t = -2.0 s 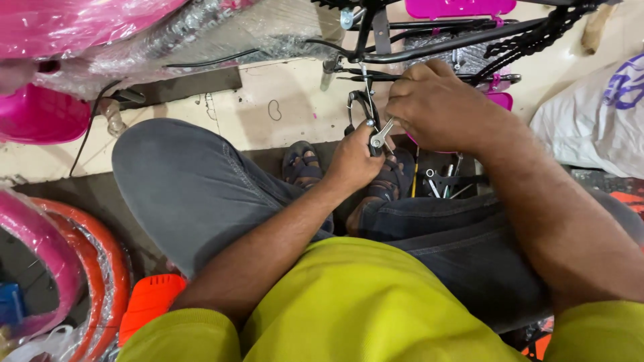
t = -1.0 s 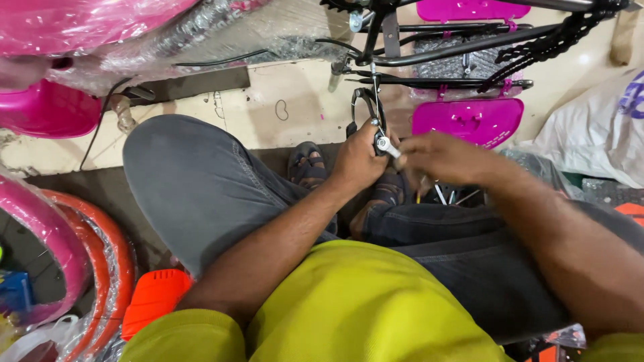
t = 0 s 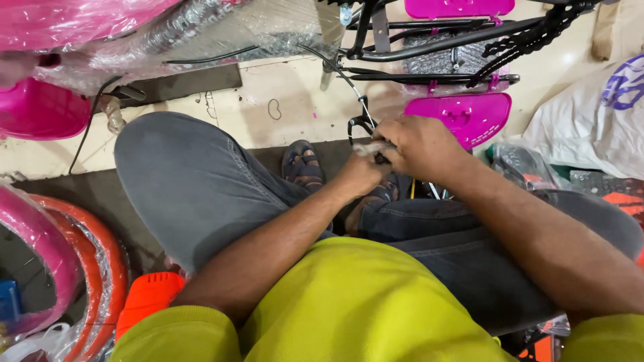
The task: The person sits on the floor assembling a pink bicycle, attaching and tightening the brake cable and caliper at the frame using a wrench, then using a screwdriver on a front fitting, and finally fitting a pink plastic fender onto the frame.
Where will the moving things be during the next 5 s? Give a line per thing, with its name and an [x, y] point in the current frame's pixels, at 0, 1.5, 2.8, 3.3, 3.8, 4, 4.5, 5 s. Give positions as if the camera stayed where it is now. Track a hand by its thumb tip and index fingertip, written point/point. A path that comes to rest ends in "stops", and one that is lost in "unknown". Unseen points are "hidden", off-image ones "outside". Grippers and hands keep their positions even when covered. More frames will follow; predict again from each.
silver open-ended wrench: [370, 149] [384, 150] [413, 116] [407, 135] [414, 91] [426, 100] [440, 106] [438, 111]
black brake caliper with cable: [364, 127] [362, 123] [376, 99] [372, 97] [374, 103] [378, 100] [382, 99] [383, 97]
left hand: [386, 169]/[395, 155] [384, 165]/[384, 153] [408, 131]/[405, 122] [400, 132]/[399, 122] [403, 135]/[400, 130] [408, 132]/[405, 124] [413, 128]/[408, 121] [410, 126]/[409, 119]
right hand: [381, 151]/[383, 140] [384, 164]/[384, 149] [419, 111]/[414, 108] [413, 177]/[414, 151] [402, 80]/[407, 84] [435, 80]/[435, 88] [463, 109]/[452, 103] [462, 122]/[445, 107]

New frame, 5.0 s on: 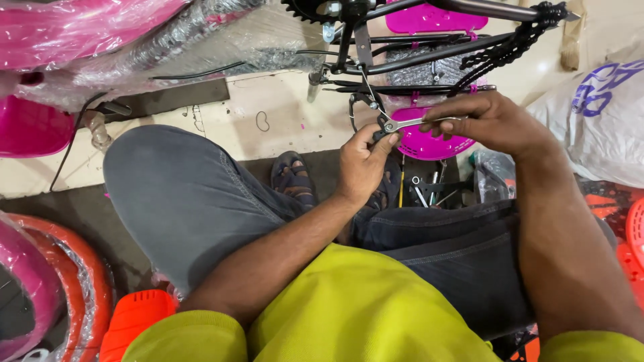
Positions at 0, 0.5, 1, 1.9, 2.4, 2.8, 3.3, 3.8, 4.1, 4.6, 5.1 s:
silver open-ended wrench: [421, 121] [418, 128] [404, 145] [457, 132] [421, 92] [432, 58] [369, 138] [322, 149] [342, 158] [412, 113] [403, 159]
black brake caliper with cable: [367, 109] [368, 109] [366, 109] [369, 111] [387, 100] [401, 78] [375, 99] [358, 133] [349, 121] [371, 117] [359, 119]
left hand: [395, 136]/[394, 130] [394, 136]/[393, 129] [390, 137]/[389, 128] [401, 137]/[396, 133] [402, 137]/[404, 115] [384, 146]/[407, 120] [405, 174]/[408, 158] [382, 173]/[379, 154] [367, 139]/[375, 139] [389, 139]/[392, 116] [398, 143]/[375, 128]
right hand: [444, 131]/[427, 117] [438, 142]/[423, 125] [413, 173]/[408, 146] [447, 149]/[443, 136] [416, 127]/[424, 101] [431, 88]/[437, 69] [364, 146]/[362, 126] [336, 180]/[330, 164] [367, 151]/[358, 137] [439, 122]/[420, 115] [418, 167]/[413, 175]

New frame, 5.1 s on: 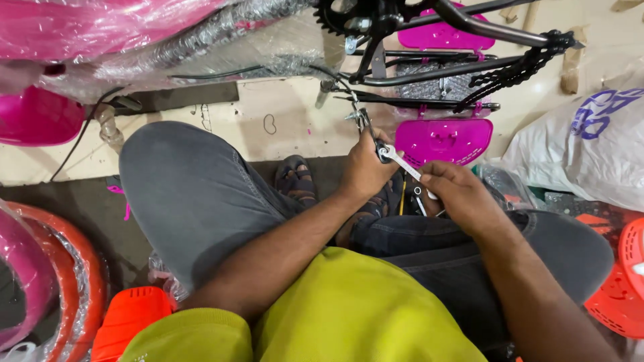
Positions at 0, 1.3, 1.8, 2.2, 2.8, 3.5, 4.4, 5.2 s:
silver open-ended wrench: [410, 170] [414, 153] [411, 131] [406, 140] [397, 157] [428, 146] [427, 136] [415, 145]
left hand: [405, 154]/[384, 139] [398, 155]/[391, 140] [400, 162]/[409, 132] [393, 172]/[405, 157] [398, 152]/[386, 135] [402, 162]/[402, 148] [405, 158]/[400, 153] [398, 153]/[394, 147]
right hand: [424, 178]/[419, 186] [428, 149]/[427, 148] [415, 112]/[420, 107] [359, 114]/[369, 108] [413, 192]/[398, 182] [440, 157]/[431, 156] [437, 139]/[432, 133] [431, 145]/[424, 139]

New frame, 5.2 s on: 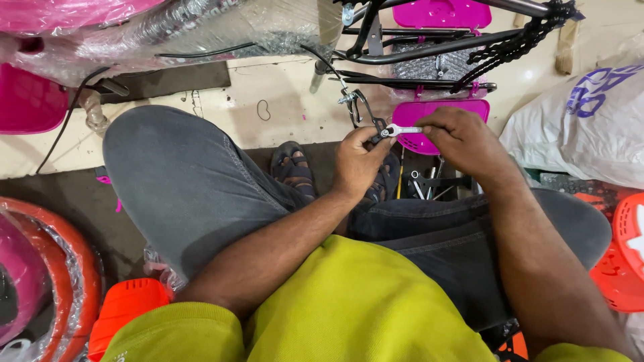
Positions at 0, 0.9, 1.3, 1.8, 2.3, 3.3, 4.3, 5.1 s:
silver open-ended wrench: [411, 130] [410, 133] [400, 153] [393, 114] [401, 116] [405, 111] [404, 142] [392, 169]
left hand: [393, 139]/[388, 133] [397, 145]/[391, 134] [393, 144]/[388, 133] [397, 151]/[388, 141] [398, 152]/[389, 140] [394, 143]/[379, 138] [392, 145]/[380, 136] [387, 144]/[378, 135]
right hand: [426, 130]/[420, 123] [423, 126]/[419, 123] [399, 190]/[404, 163] [382, 107]/[392, 97] [395, 98]/[397, 90] [408, 83]/[418, 79] [416, 141]/[423, 138] [394, 163]/[389, 170]

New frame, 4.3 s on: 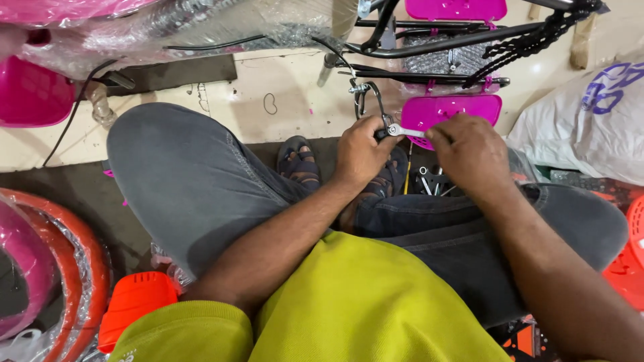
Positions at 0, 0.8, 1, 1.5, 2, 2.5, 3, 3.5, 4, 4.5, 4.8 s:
silver open-ended wrench: [415, 134] [401, 161] [414, 140] [415, 130] [415, 135] [409, 142] [404, 149] [427, 120] [441, 108] [440, 98] [452, 96]
black brake caliper with cable: [368, 102] [369, 103] [372, 101] [372, 101] [371, 101] [370, 102] [370, 102] [369, 107] [380, 109] [382, 105] [385, 105]
left hand: [402, 137]/[389, 127] [396, 136]/[387, 126] [400, 136]/[389, 125] [403, 135]/[393, 127] [404, 137]/[393, 127] [402, 138]/[391, 129] [394, 139]/[388, 128] [399, 130]/[393, 132] [372, 130]/[387, 136] [373, 134]/[383, 136] [375, 142]/[382, 135]
right hand: [427, 132]/[434, 130] [403, 155]/[397, 163] [422, 149]/[417, 154] [426, 128]/[428, 124] [428, 132]/[431, 128] [420, 145]/[422, 143] [412, 150]/[411, 157] [439, 130]/[437, 139] [436, 118]/[439, 132] [432, 109]/[426, 114] [441, 105]/[433, 107]

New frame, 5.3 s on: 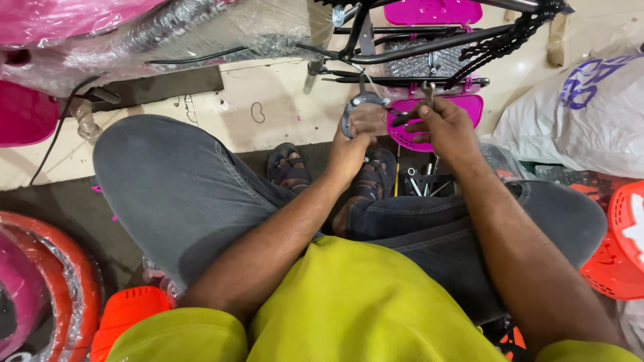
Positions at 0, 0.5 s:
silver open-ended wrench: [431, 97] [411, 111]
black brake caliper with cable: [366, 107] [334, 113]
left hand: [370, 139]/[371, 125] [352, 133]/[340, 123]
right hand: [423, 107]/[415, 111] [408, 123]/[408, 126]

